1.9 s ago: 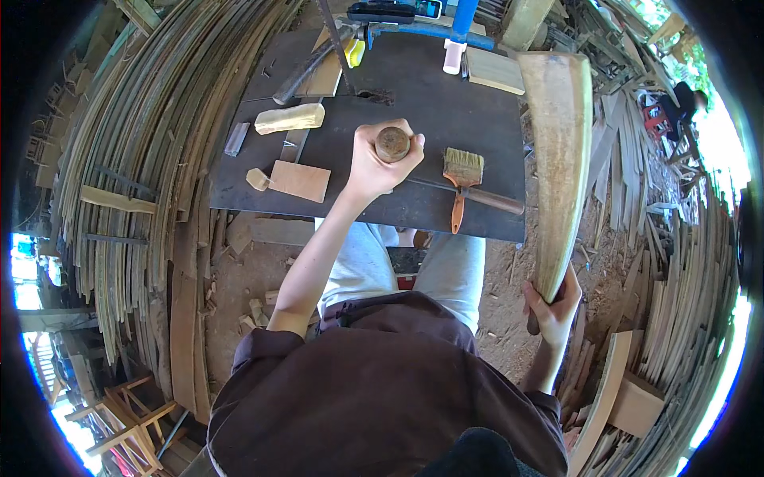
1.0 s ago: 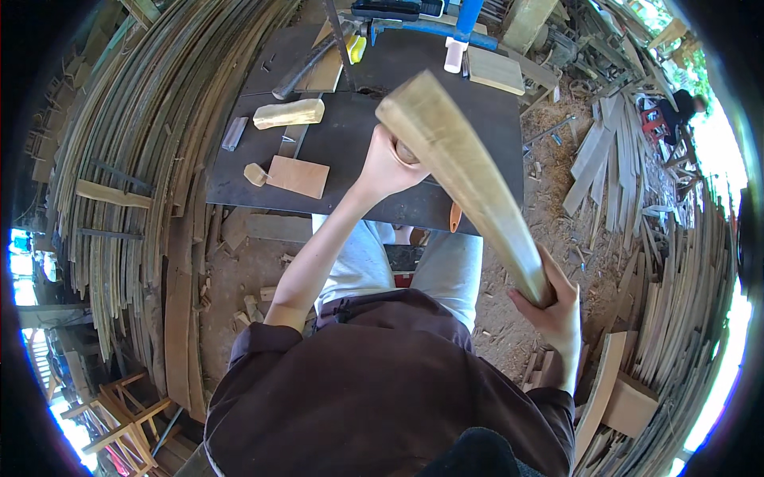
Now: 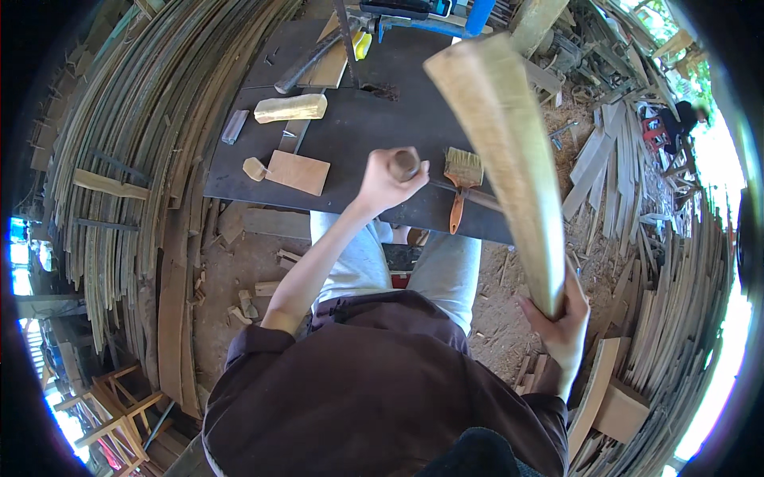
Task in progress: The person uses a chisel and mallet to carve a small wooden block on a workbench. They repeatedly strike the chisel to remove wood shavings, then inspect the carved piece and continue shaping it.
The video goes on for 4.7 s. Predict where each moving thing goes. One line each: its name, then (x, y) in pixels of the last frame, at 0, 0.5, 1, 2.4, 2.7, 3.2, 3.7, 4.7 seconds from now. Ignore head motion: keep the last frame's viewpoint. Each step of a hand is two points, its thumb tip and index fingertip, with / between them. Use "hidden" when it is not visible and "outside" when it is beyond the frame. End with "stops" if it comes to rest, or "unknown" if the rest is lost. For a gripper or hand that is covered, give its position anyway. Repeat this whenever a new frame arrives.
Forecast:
long wooden stick mallet: (518, 173) (539, 167) (485, 178) (481, 172) stops
wide chisel with wooden handle: (403, 166) (339, 160) (285, 227) (530, 273) (526, 276) (521, 277) (481, 269) (454, 248)
small wooden block with nail: hidden (368, 159) (368, 159) (368, 159) (369, 158) (406, 180) (433, 199) (421, 217)
left hand: (425, 160)/(411, 169) (362, 139)/(356, 154) (267, 196)/(269, 218) (356, 173)/(353, 164) (360, 167)/(356, 163) (382, 195)/(377, 182) (397, 212)/(412, 213) (412, 232)/(419, 213)
right hand: (523, 303)/(552, 250) (524, 292)/(553, 249) (482, 208)/(497, 195) (506, 268)/(507, 268) (501, 272)/(503, 273) (487, 274)/(491, 267) (431, 248)/(442, 213) (438, 242)/(439, 226)

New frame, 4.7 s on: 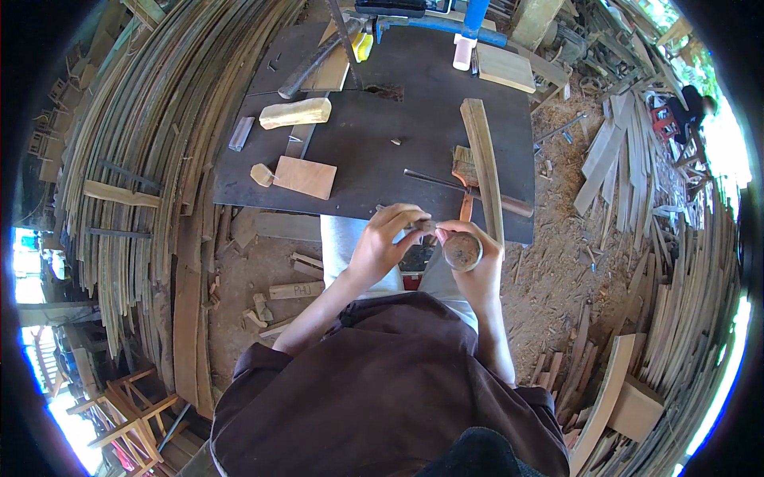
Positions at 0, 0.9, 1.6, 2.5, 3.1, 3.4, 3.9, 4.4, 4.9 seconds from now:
wide chisel with wooden handle: (461, 250) (504, 189) (485, 175) (471, 168) stops
small wooden block with nail: (418, 224) (411, 200) (407, 201) (407, 202) (412, 200) stops
left hand: (419, 235)/(425, 216) (418, 206)/(416, 195) stops
right hand: (445, 245)/(446, 229) (478, 171)/(483, 184) (461, 161)/(470, 168) (443, 157)/(450, 165) (442, 156)/(448, 164) (441, 155)/(447, 165) (439, 160)/(449, 160) (443, 159)/(451, 166) (440, 158)/(447, 166)

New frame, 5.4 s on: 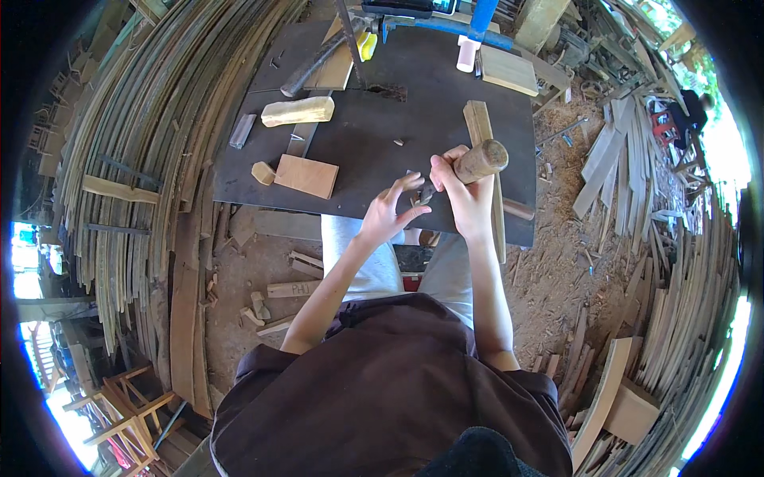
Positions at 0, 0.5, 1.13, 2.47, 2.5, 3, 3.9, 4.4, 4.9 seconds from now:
long wooden stick mallet: (481, 131) (481, 131) (481, 131) (504, 171) (513, 171) (547, 186) (573, 199) (609, 186) (625, 169)
wide chisel with wooden handle: (468, 168) (473, 168) (463, 164) (465, 168) (465, 169) (446, 162) (463, 170) (448, 163) (455, 165)
small wooden block with nail: (419, 200) (427, 195) (430, 191) stops
left hand: (428, 209)/(418, 179) (446, 197)/(438, 190) (434, 193)/(432, 192) (436, 192)/(437, 190) (437, 193)/(438, 190) (432, 191)/(433, 186) stops
right hand: (434, 162)/(441, 168) (440, 162)/(446, 168) (428, 161)/(437, 168) (495, 212)/(513, 192) (503, 217)/(522, 190) (538, 295)/(578, 240) (556, 318)/(598, 260) (577, 308)/(622, 258) (578, 312)/(632, 263)

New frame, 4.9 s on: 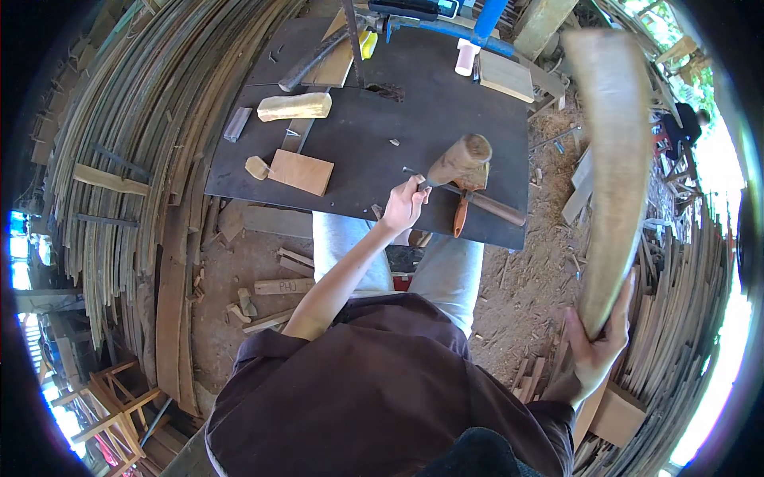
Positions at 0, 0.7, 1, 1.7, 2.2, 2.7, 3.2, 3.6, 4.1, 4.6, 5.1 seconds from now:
long wooden stick mallet: (621, 179) (566, 196) (527, 201) (487, 166) stops
wide chisel with wooden handle: (450, 167) (430, 158) (437, 163) (439, 160) (442, 173) (473, 191) (463, 223) (462, 238) (459, 237) (451, 239) (462, 235)
small wooden block with nail: (423, 188) (416, 187) (416, 188) (416, 185) (415, 189) (408, 199) (404, 197) (402, 188) (402, 195) (404, 193) (410, 193)
left hand: (423, 190)/(423, 188) (417, 188)/(418, 188) (417, 188)/(418, 187) (416, 186)/(417, 185) (418, 191)/(417, 185) (421, 211)/(416, 187) (410, 202)/(410, 192) (407, 199)/(407, 190) (409, 203)/(407, 193) (407, 201)/(407, 191) (408, 187)/(411, 187)
right hand: (569, 314)/(622, 268) (548, 305)/(588, 259) (536, 310)/(567, 256) (479, 200)/(501, 165) (449, 187)/(480, 130) (445, 174)/(461, 187) (461, 216)/(473, 224) (462, 249)/(470, 229) (456, 249)/(465, 229) (447, 248)/(455, 228) (460, 243)/(470, 229)

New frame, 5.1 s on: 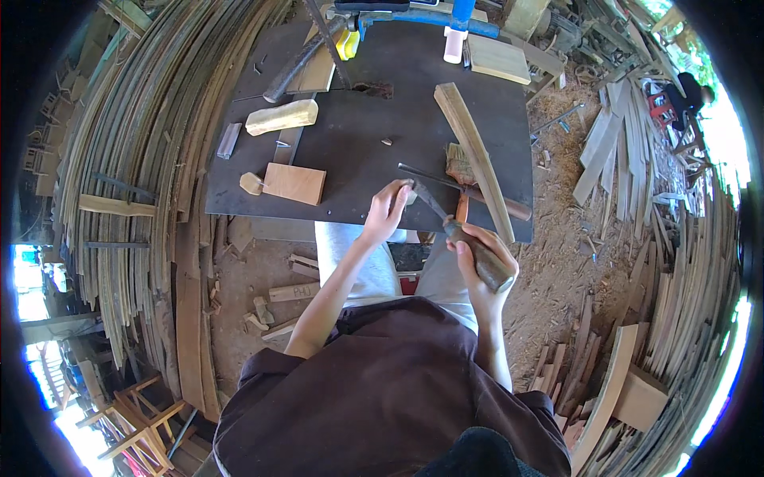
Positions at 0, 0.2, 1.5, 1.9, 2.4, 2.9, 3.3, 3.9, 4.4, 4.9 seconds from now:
wide chisel with wooden handle: (461, 236) (478, 235) (426, 180) stops
small wooden block with nail: (408, 193) (397, 188) (353, 231) (367, 217) (364, 210) (363, 207) (391, 242) (390, 246) (393, 248) (395, 253)
left hand: (405, 188)/(409, 187) (390, 173)/(404, 180) (371, 228)/(354, 223) (379, 215)/(363, 209) (377, 209)/(361, 205) (380, 209)/(367, 205) (419, 251)/(408, 245) (416, 254)/(409, 248) (415, 257)/(409, 252) (414, 261)/(408, 257)
right hand: (460, 245)/(468, 229) (481, 245)/(488, 229) (443, 225)/(425, 192) (442, 271)/(428, 249) (434, 271)/(419, 257) (432, 267)/(422, 254) (422, 270)/(424, 260) (423, 267)/(426, 264) (424, 269)/(427, 266) (429, 264)/(434, 262)

